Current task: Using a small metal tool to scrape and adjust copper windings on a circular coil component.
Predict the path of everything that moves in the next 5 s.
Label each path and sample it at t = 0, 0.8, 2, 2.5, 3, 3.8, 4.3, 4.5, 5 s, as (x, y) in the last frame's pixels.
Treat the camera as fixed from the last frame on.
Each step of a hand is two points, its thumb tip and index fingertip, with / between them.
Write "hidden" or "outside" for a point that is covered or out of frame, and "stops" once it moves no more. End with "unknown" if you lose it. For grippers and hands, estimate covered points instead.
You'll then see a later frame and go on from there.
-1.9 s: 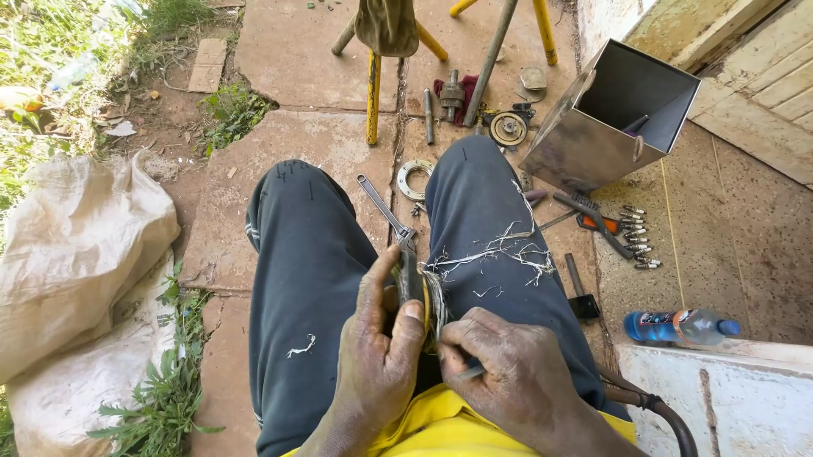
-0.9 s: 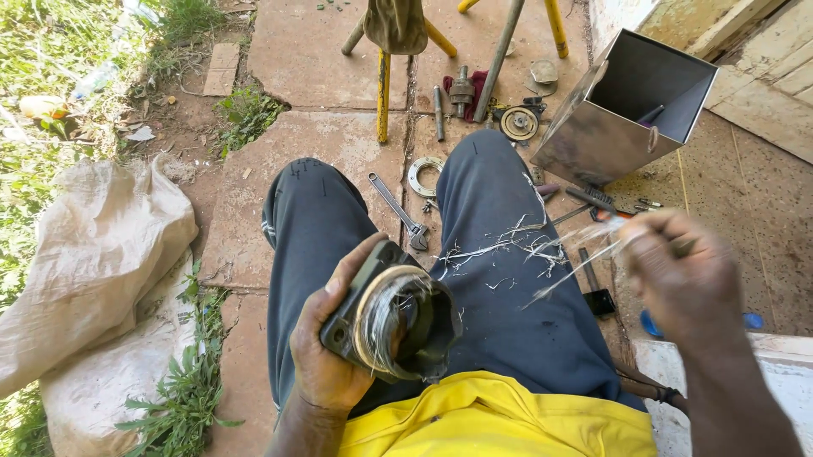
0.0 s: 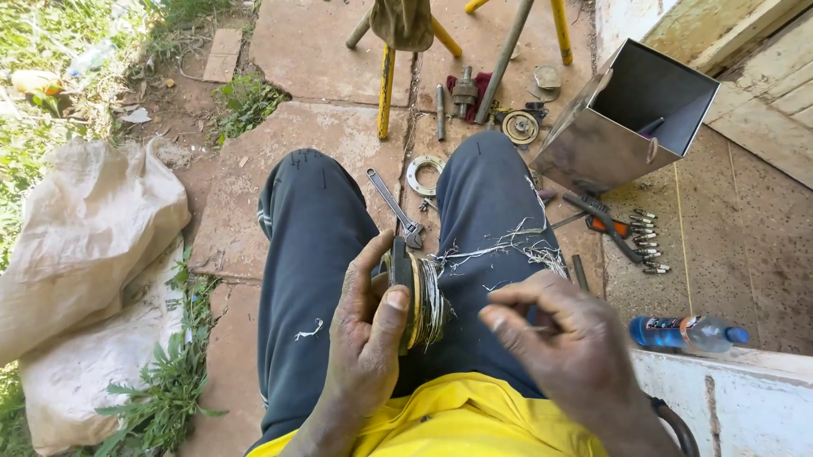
circular coil component: (414, 298) (407, 300) (419, 303) (423, 305) (423, 300) (427, 295) (433, 293) (436, 294) (442, 297)
small flat metal blade: (540, 329) (450, 322) (464, 321) (464, 312) (462, 304) (464, 312) (500, 335) (495, 316) (498, 314)
left hand: (397, 293)/(391, 235) (387, 286)/(352, 253) (430, 307)/(377, 255) (438, 307)/(383, 261) (446, 316)/(393, 261) (434, 315)/(396, 257) (437, 318)/(409, 254) (438, 320)/(408, 254) (443, 330)/(422, 262)
right hand: (493, 322)/(495, 311) (459, 338)/(468, 341) (465, 338)/(476, 337) (464, 332)/(475, 332) (462, 322)/(475, 325) (467, 329)/(476, 331) (501, 310)/(487, 294) (479, 322)/(469, 295) (479, 313)/(475, 314)

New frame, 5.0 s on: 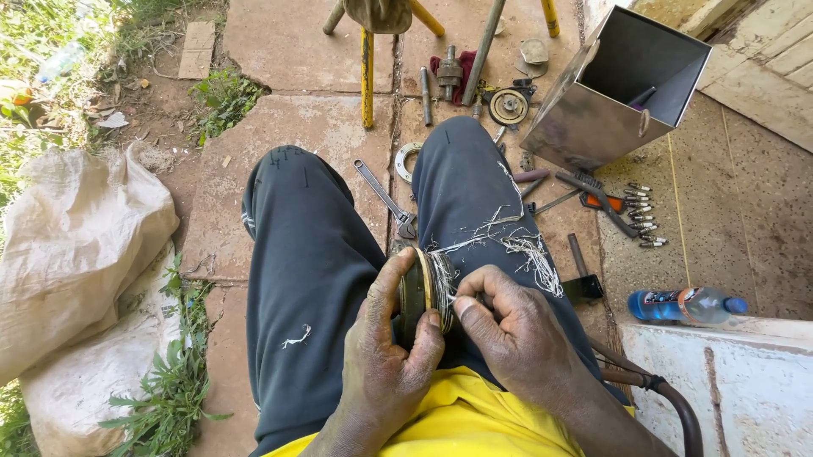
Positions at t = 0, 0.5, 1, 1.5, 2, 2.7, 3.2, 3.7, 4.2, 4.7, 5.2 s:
circular coil component: (424, 292) (433, 290) (429, 294) (427, 319) (422, 297) (419, 291) (429, 295) (426, 288) (431, 291) stops
small flat metal blade: (485, 305) (555, 274) (621, 244) (504, 316) (480, 325) (467, 308) (470, 296) (471, 304) (482, 301) (475, 301) (474, 288)
left hand: (428, 326)/(402, 257) (425, 337)/(422, 271) (424, 318)/(417, 266) (390, 283)/(411, 269) (429, 323)/(423, 285) (446, 333)/(419, 289) (468, 348)/(440, 302) (442, 326)/(420, 285) (458, 342)/(434, 299) (458, 337)/(434, 294) (472, 356)/(454, 307)
right hand: (465, 305)/(462, 307) (530, 265)/(524, 262) (595, 235)/(597, 229) (510, 327)/(480, 281) (482, 338)/(468, 307) (473, 330)/(475, 319) (472, 317)/(479, 306) (476, 325)/(481, 314) (483, 320)/(489, 305) (481, 316)/(483, 307) (481, 303)/(481, 295)

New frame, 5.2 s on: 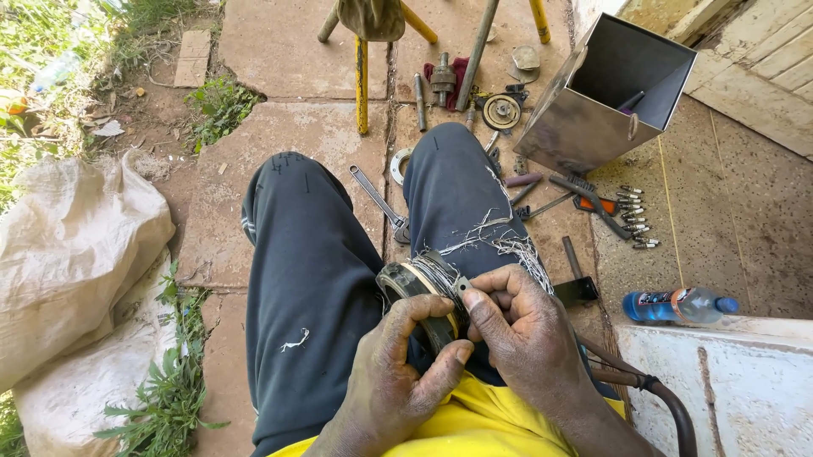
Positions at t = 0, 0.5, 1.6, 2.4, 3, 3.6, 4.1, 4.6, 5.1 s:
small flat metal blade: (465, 289) (483, 292) (521, 278) (494, 300) (514, 288) (503, 292) (494, 295) (502, 304) (519, 281)
left hand: (462, 356)/(443, 308) (443, 347)/(434, 300) (447, 355)/(433, 270) (450, 358)/(430, 266) (459, 368)/(447, 280) (444, 372)/(437, 272) (442, 371)/(453, 283) (439, 371)/(445, 276) (436, 373)/(448, 279)
right hand: (472, 304)/(471, 296) (495, 316)/(480, 270) (492, 287)/(488, 277) (477, 310)/(478, 294) (498, 295)/(494, 299) (475, 323)/(470, 255) (481, 306)/(487, 301) (483, 315)/(480, 286) (501, 281)/(502, 283)

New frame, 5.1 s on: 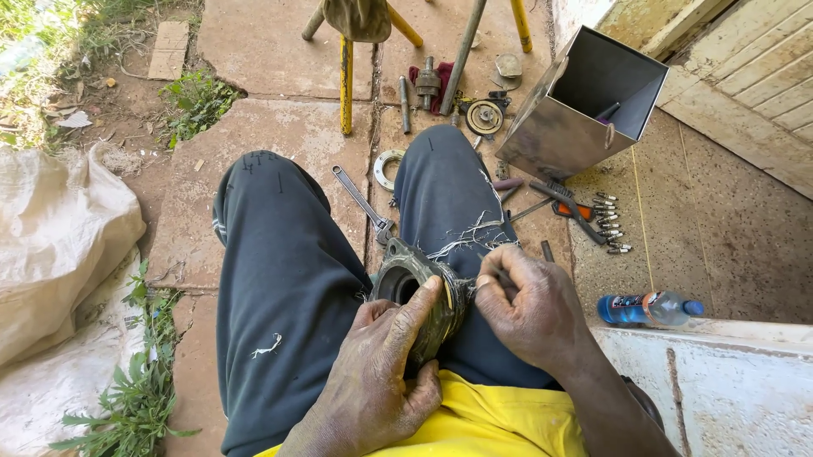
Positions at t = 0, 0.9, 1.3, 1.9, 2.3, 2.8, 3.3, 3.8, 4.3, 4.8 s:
circular coil component: (417, 297) (417, 298) (415, 303) (433, 304) (418, 313) (411, 318) (406, 325) (402, 305) stops
small flat metal blade: (506, 283) (477, 286) (476, 311) (593, 220) (481, 313) (470, 314) (458, 315) (446, 316) (436, 327) (437, 313)
left hand: (422, 375)/(436, 280) (417, 381)/(434, 283) (417, 381)/(428, 280) (405, 382)/(415, 270) (405, 326)/(392, 300) (384, 312)/(372, 293) (382, 292)/(386, 260) (399, 303)/(368, 260) (386, 291)/(363, 250) (410, 314)/(387, 263)
right hand: (487, 283)/(488, 285) (463, 292)/(464, 282) (463, 323)/(463, 317) (556, 223)/(558, 218) (453, 351)/(457, 283) (465, 320)/(468, 320) (525, 272)/(500, 252) (448, 347)/(449, 334) (446, 354)/(451, 348) (442, 334)/(448, 332)

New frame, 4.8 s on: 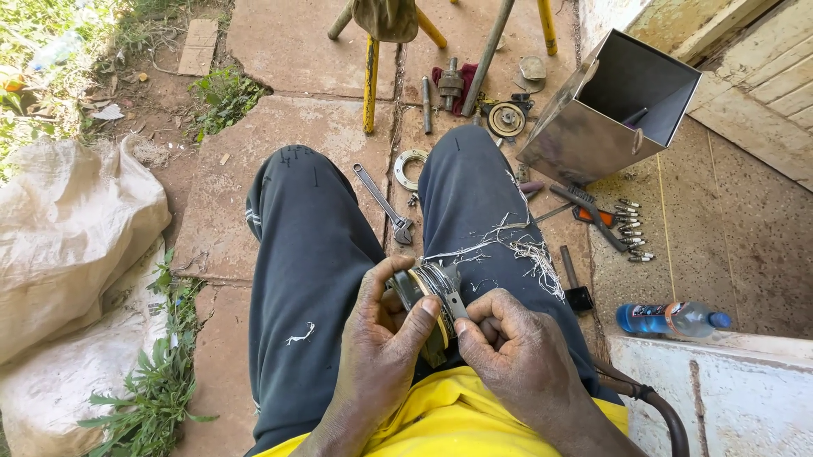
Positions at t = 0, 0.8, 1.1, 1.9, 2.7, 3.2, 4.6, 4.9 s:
circular coil component: (427, 305) (428, 302) (434, 306) (427, 303) (429, 309) (430, 327) (434, 337) (435, 335)
small flat metal blade: (459, 311) (467, 328) (466, 315) (462, 324) (494, 324) (515, 273) (489, 287) (490, 287)
left hand: (433, 311)/(412, 259) (426, 305)/(409, 257) (439, 315)/(424, 265) (424, 304)/(407, 258) (414, 298)/(405, 246) (393, 296)/(425, 265) (412, 291)/(445, 276) (411, 292)/(445, 276)
right hand: (463, 333)/(469, 330) (471, 344)/(478, 349) (468, 329)/(473, 332) (467, 342)/(475, 348) (501, 320)/(493, 296) (527, 286)/(505, 267) (492, 292)/(497, 264) (491, 297)/(499, 267)

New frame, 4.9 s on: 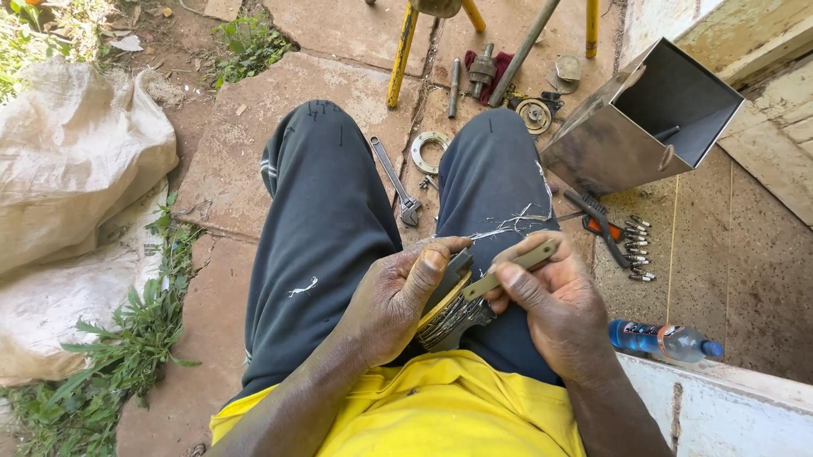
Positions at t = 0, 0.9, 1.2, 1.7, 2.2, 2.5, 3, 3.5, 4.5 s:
circular coil component: (452, 305) (448, 305) (444, 311) (439, 307) (441, 309) (439, 305) (440, 306) (440, 308) (435, 315)
small flat metal blade: (509, 269) (497, 280) (507, 276) (503, 279) (500, 284) (494, 293) (507, 282) (506, 292) (504, 297)
left hand: (439, 255)/(468, 250) (441, 251)/(469, 251) (459, 249)/(470, 272) (449, 244)/(472, 261) (450, 245)/(470, 265) (449, 240)/(468, 265) (448, 237)/(468, 265) (453, 240)/(465, 266) (475, 235)/(438, 295)
right hand: (509, 278)/(521, 251) (495, 292)/(506, 267) (517, 280)/(525, 260) (509, 285)/(520, 264) (503, 290)/(516, 271) (490, 305)/(505, 285) (512, 286)/(528, 269) (505, 301)/(522, 285) (506, 306)/(523, 290)

